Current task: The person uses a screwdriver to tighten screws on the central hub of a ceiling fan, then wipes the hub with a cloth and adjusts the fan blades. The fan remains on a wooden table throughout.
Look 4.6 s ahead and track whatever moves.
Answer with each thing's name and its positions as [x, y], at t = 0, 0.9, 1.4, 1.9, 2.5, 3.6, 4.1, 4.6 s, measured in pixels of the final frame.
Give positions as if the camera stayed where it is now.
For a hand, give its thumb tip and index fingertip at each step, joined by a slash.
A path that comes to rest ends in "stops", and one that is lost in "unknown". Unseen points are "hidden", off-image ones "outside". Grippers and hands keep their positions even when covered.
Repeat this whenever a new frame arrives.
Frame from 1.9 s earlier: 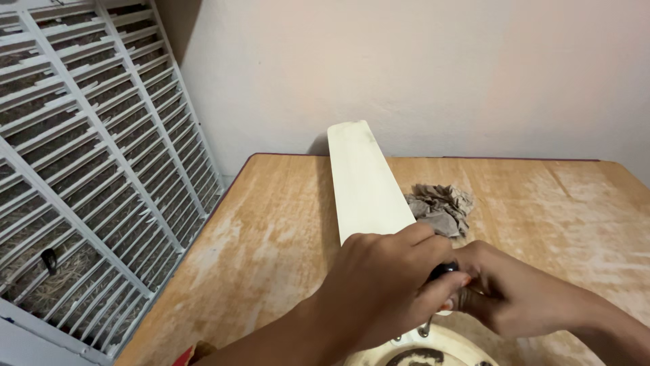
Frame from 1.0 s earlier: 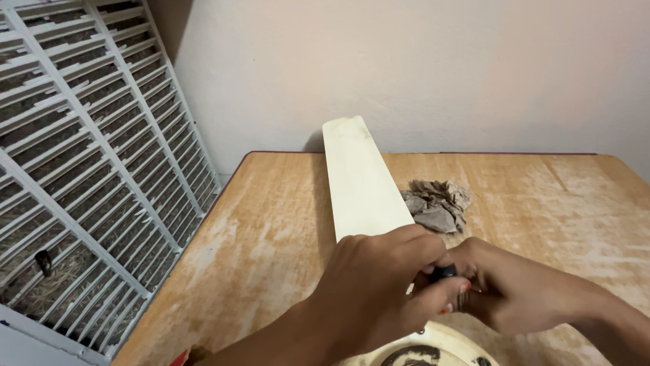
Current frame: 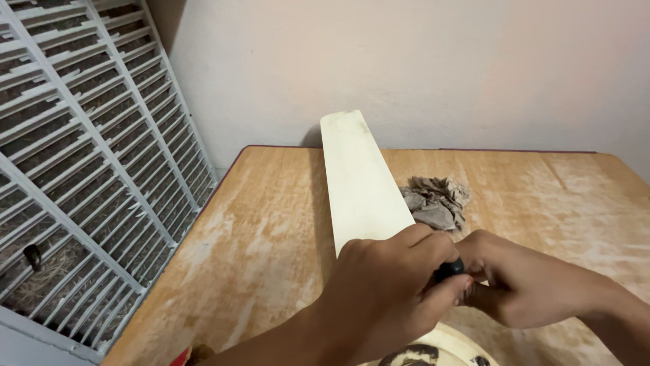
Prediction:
black-handled screwdriver: [448, 270] [445, 275] [425, 295] [435, 267] [433, 264] [417, 299] stops
left hand: [463, 286]/[440, 266] [465, 289]/[437, 273] [466, 260]/[429, 261] [462, 276]/[432, 265] [460, 272]/[428, 262] [438, 267]/[417, 260] [417, 256]/[416, 247] [400, 254]/[435, 262]
right hand: [464, 292]/[466, 291] [472, 304]/[448, 310] [448, 291]/[433, 289] [443, 303]/[440, 297] [445, 298]/[441, 294] [425, 288]/[429, 292] [410, 280]/[418, 263] [416, 283]/[399, 284]

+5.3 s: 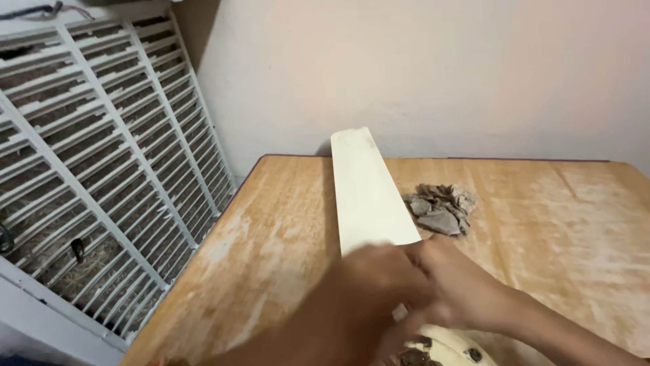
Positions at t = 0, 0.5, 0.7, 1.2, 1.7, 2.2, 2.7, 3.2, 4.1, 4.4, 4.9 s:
black-handled screwdriver: [418, 260] [424, 246] [434, 252] [449, 268] [453, 268] [461, 274] [495, 248] [508, 251] [507, 267] stops
cream three-blade ceiling fan: [427, 348] [405, 326] [409, 329] [427, 339] [421, 341] [420, 333] [424, 332] [430, 343] [423, 339] stops
silver cylindrical capacitor with wires: hidden hidden hidden hidden [415, 336] [415, 336] [415, 336] [434, 338] [431, 342] [428, 338] [413, 326]
left hand: [438, 319]/[423, 314] outside/[435, 363] outside outside [439, 306]/[420, 306] [437, 290]/[419, 288] [461, 286]/[430, 284] [462, 338]/[458, 313] [440, 342]/[437, 329] [438, 345]/[431, 321] [411, 343]/[396, 283]
right hand: [400, 305]/[390, 282] [418, 265]/[411, 244] [430, 267]/[417, 248] [442, 286]/[436, 255] [447, 285]/[446, 266] [453, 287]/[452, 264] [483, 249]/[483, 246] [481, 270]/[497, 259] [447, 316]/[440, 303] [444, 331]/[436, 311] [428, 352]/[437, 338]

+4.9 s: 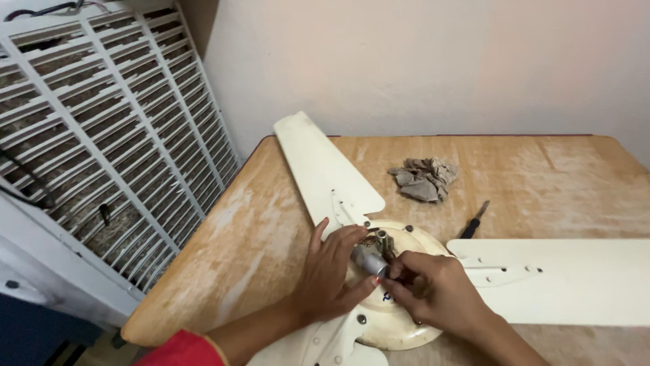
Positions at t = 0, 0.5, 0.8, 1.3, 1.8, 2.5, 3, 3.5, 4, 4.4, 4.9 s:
cream three-blade ceiling fan: [388, 285] [385, 278] [382, 281] [381, 283] [377, 281] stops
silver cylindrical capacitor with wires: [371, 261] [364, 248] [363, 249] [360, 250] [354, 251] [367, 272] [368, 275] stops
left hand: [374, 281]/[362, 232] [356, 269]/[353, 230] [349, 260]/[355, 231] [349, 274]/[353, 264] [351, 281]/[360, 275] [373, 277]/[375, 266] [380, 282]/[385, 252] [392, 271]/[390, 247] [387, 270]/[387, 261] stops
right hand: [387, 287]/[395, 276] [376, 284]/[386, 264] [377, 290]/[385, 263] [376, 278]/[377, 264] [380, 280]/[386, 260] [392, 281]/[389, 265] [404, 261]/[400, 257] [405, 260]/[400, 256] [402, 266]/[398, 261] [435, 262]/[425, 250] [416, 283]/[401, 266]

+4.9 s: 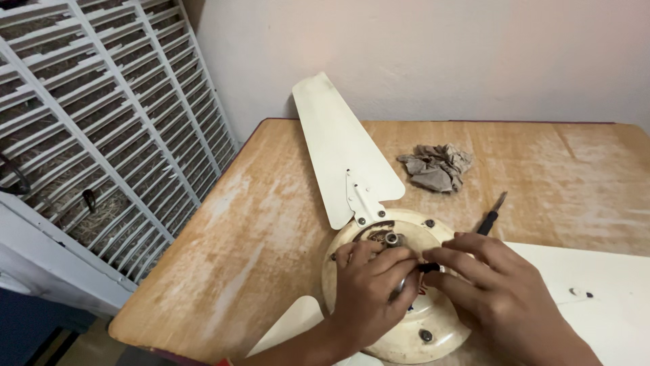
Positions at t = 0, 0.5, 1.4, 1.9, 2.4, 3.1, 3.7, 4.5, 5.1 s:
left hand: [415, 277]/[416, 262] [418, 286]/[419, 281] [407, 289]/[416, 279] [399, 282]/[409, 277] [412, 281]/[417, 273] [407, 279]/[412, 274] [415, 276]/[414, 273] [406, 277]/[408, 274] [414, 274]/[416, 266]
right hand: [447, 291]/[431, 271] [447, 287]/[435, 265] [436, 308]/[430, 284] [423, 289]/[427, 295] [459, 293]/[449, 265] [434, 284]/[432, 267] [446, 266]/[452, 263] [428, 290]/[430, 284] [436, 266]/[434, 287]

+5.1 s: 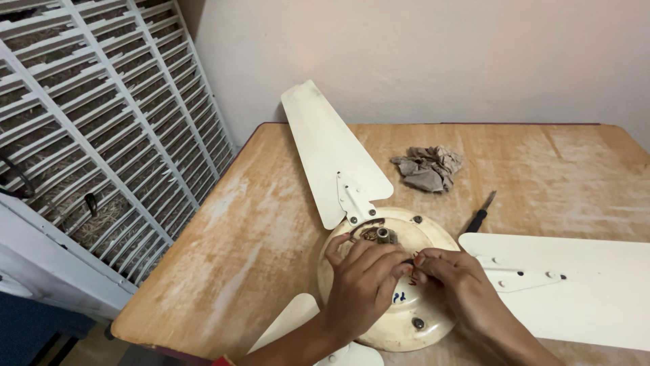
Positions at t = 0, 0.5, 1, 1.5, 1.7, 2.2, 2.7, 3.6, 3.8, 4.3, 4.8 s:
left hand: [402, 268]/[404, 261] [397, 268]/[401, 256] [392, 266]/[400, 256] [397, 270]/[405, 258] [397, 268]/[401, 259] [393, 269]/[403, 256] [382, 274]/[402, 259] [388, 265]/[402, 257] [387, 267]/[399, 264] [396, 266]/[402, 255] [395, 269]/[400, 257]
right hand: [423, 261]/[422, 280] [432, 257]/[426, 238] [423, 276]/[418, 264] [421, 264]/[414, 276] [422, 271]/[426, 258] [426, 279]/[411, 255] [415, 270]/[416, 267] [419, 275]/[416, 264] [414, 275]/[417, 269] [419, 257]/[409, 275] [421, 275]/[411, 256]

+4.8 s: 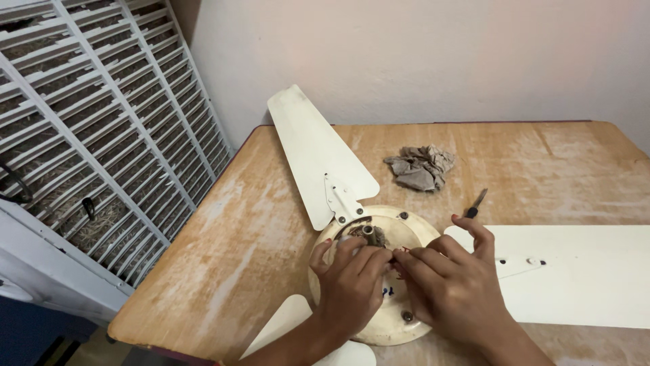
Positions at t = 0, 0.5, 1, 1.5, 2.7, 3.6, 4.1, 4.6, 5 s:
right hand: [408, 270]/[398, 251] [410, 257]/[411, 262] [417, 256]/[413, 253] [414, 262]/[410, 257] [410, 264]/[400, 242] [409, 267]/[400, 256] [407, 269]/[401, 256] [407, 277]/[405, 260] [406, 270]/[405, 257]

